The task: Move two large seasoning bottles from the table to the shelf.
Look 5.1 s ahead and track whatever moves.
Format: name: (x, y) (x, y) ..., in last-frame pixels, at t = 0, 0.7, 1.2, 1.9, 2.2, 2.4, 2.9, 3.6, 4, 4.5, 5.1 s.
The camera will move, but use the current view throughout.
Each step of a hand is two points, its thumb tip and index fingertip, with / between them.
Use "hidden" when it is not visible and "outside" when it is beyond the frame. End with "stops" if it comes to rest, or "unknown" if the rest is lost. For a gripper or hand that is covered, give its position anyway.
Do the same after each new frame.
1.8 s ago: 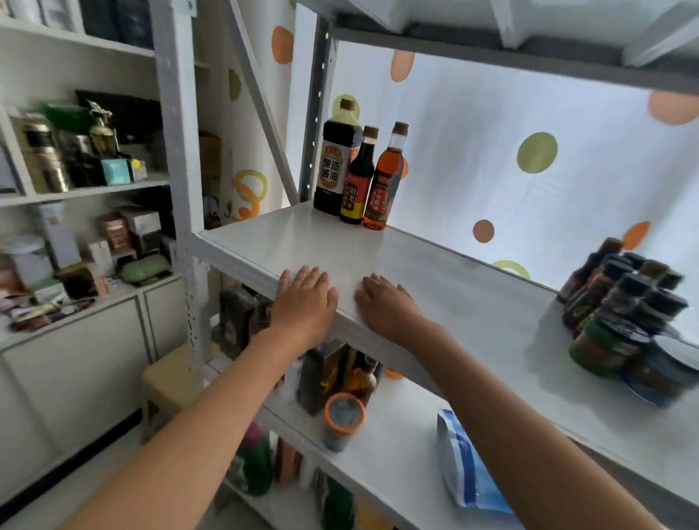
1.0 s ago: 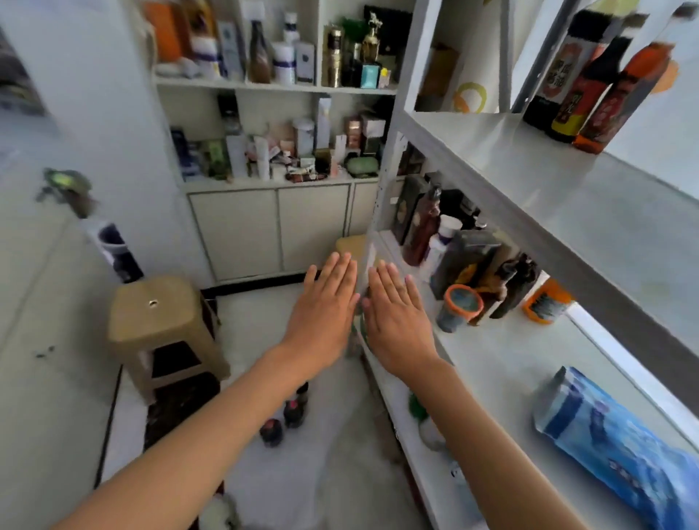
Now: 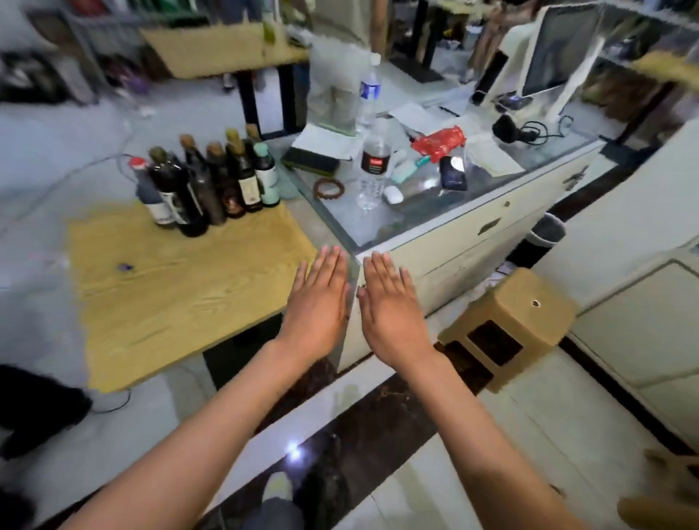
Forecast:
dark vinegar jug with red cap: (152, 197) (152, 197) (152, 197) (144, 193) (142, 190) (141, 189) (170, 213) (454, 285) outside outside hidden
large dark vinegar bottle with gold cap: (180, 197) (180, 197) (180, 197) (176, 194) (173, 196) (172, 200) (206, 227) (501, 315) outside outside hidden
left hand: (346, 281)/(341, 247) (155, 207)/(147, 195) (130, 199)/(118, 192) (146, 181)/(133, 174) (150, 177)/(129, 176) (150, 180)/(131, 178) (177, 200)/(163, 201) (488, 261)/(466, 253) outside outside unknown
right hand: (363, 285)/(369, 252) (177, 199)/(177, 180) (166, 188)/(176, 175) (141, 186)/(175, 159) (138, 185)/(169, 170) (138, 191)/(170, 175) (178, 219)/(205, 197) (499, 281)/(537, 268) outside outside unknown

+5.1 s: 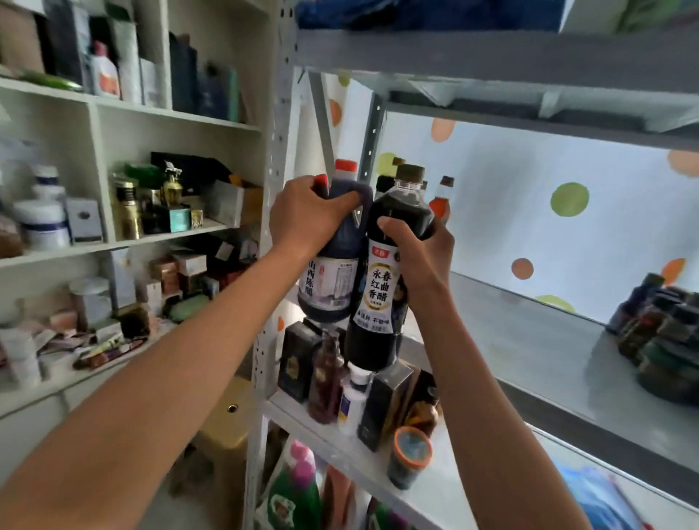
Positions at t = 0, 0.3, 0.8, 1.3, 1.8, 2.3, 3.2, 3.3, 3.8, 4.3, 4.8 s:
dark vinegar jug with red cap: (333, 249) (377, 232) (382, 248) (381, 243) (375, 227) (373, 219) stops
large dark vinegar bottle with gold cap: (387, 271) (420, 250) (422, 244) (422, 245) (409, 227) (406, 219) stops
left hand: (364, 190)/(337, 204) (404, 181)/(380, 193) (404, 203)/(386, 212) (392, 274)/(373, 248) (385, 253)/(359, 234) (381, 244)/(357, 228) (378, 244)/(357, 228) (373, 248)/(352, 228) (368, 291)/(362, 289) (347, 423)/(362, 374) outside
right hand: (382, 219)/(394, 210) (414, 204)/(427, 202) (414, 209)/(436, 194) (399, 283)/(418, 263) (392, 260)/(404, 246) (388, 247)/(403, 237) (387, 250)/(407, 237) (387, 251)/(408, 239) (396, 297)/(396, 302) (384, 420)/(391, 384) outside

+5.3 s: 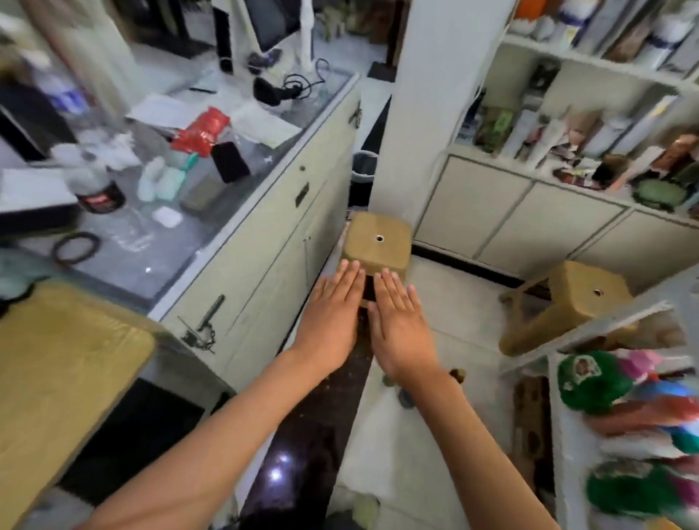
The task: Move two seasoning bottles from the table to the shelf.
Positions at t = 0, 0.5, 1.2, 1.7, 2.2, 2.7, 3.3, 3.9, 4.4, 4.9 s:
slim dark bottle with gray cap: hidden outside outside outside outside outside (55, 376) (395, 301) outside outside
slim dark bottle with gray cap: hidden outside outside outside outside outside (111, 357) (451, 308) outside outside
left hand: (353, 302)/(359, 260) outside outside outside outside outside outside (455, 286)/(408, 230) outside outside
right hand: (371, 300)/(378, 268) (7, 332)/(8, 295) outside outside outside outside (15, 361)/(52, 323) (467, 308)/(474, 261) outside outside

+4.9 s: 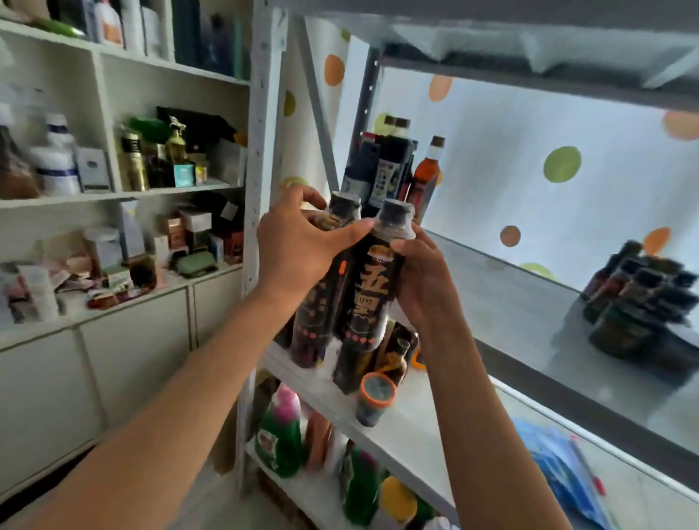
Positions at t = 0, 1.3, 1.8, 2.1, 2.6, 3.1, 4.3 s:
slim dark bottle with gray cap: (323, 283) (369, 206) (372, 194) (358, 185) (353, 176) stops
slim dark bottle with gray cap: (375, 278) (402, 212) (402, 203) (410, 197) (414, 188) stops
left hand: (376, 217)/(324, 203) (371, 254)/(361, 215) (376, 237)/(357, 206) (360, 225)/(342, 203) (353, 214)/(339, 194) (353, 211)/(338, 188) (364, 241)/(352, 244)
right hand: (389, 247)/(379, 228) (388, 240)/(419, 204) (389, 233)/(407, 207) (398, 222)/(414, 203) (403, 215)/(422, 198) (402, 215)/(426, 199) (397, 249)/(398, 256)

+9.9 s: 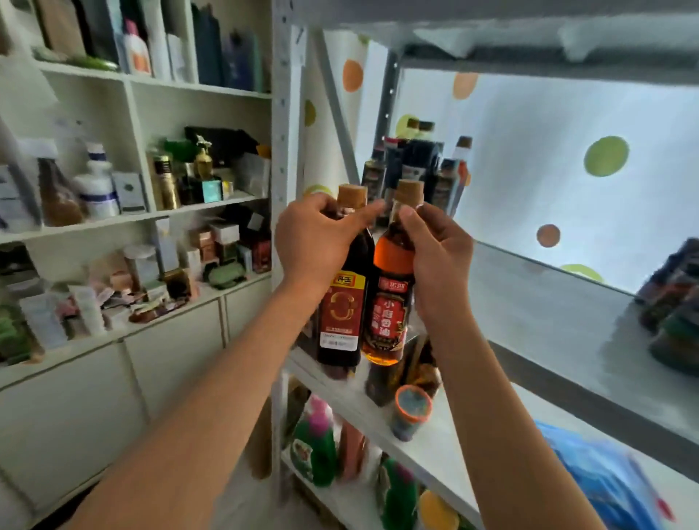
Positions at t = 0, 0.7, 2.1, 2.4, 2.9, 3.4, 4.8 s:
dark bottle with red and yellow label: (344, 282) (389, 214) (399, 186) (401, 182) (403, 177) (399, 176) (487, 256)
amber sesame oil bottle with red label: (392, 278) (426, 209) (429, 197) (429, 190) (429, 186) (427, 185) (514, 257)
left hand: (383, 198)/(348, 222) (425, 137)/(401, 170) (408, 229)/(383, 213) (408, 223)/(388, 215) (405, 220)/(386, 217) (401, 229)/(382, 218) outside/(351, 487)
right hand: (402, 209)/(394, 209) (445, 158)/(438, 167) (417, 234)/(431, 213) (417, 225)/(432, 210) (418, 221)/(442, 207) (414, 225)/(431, 216) outside/(391, 477)

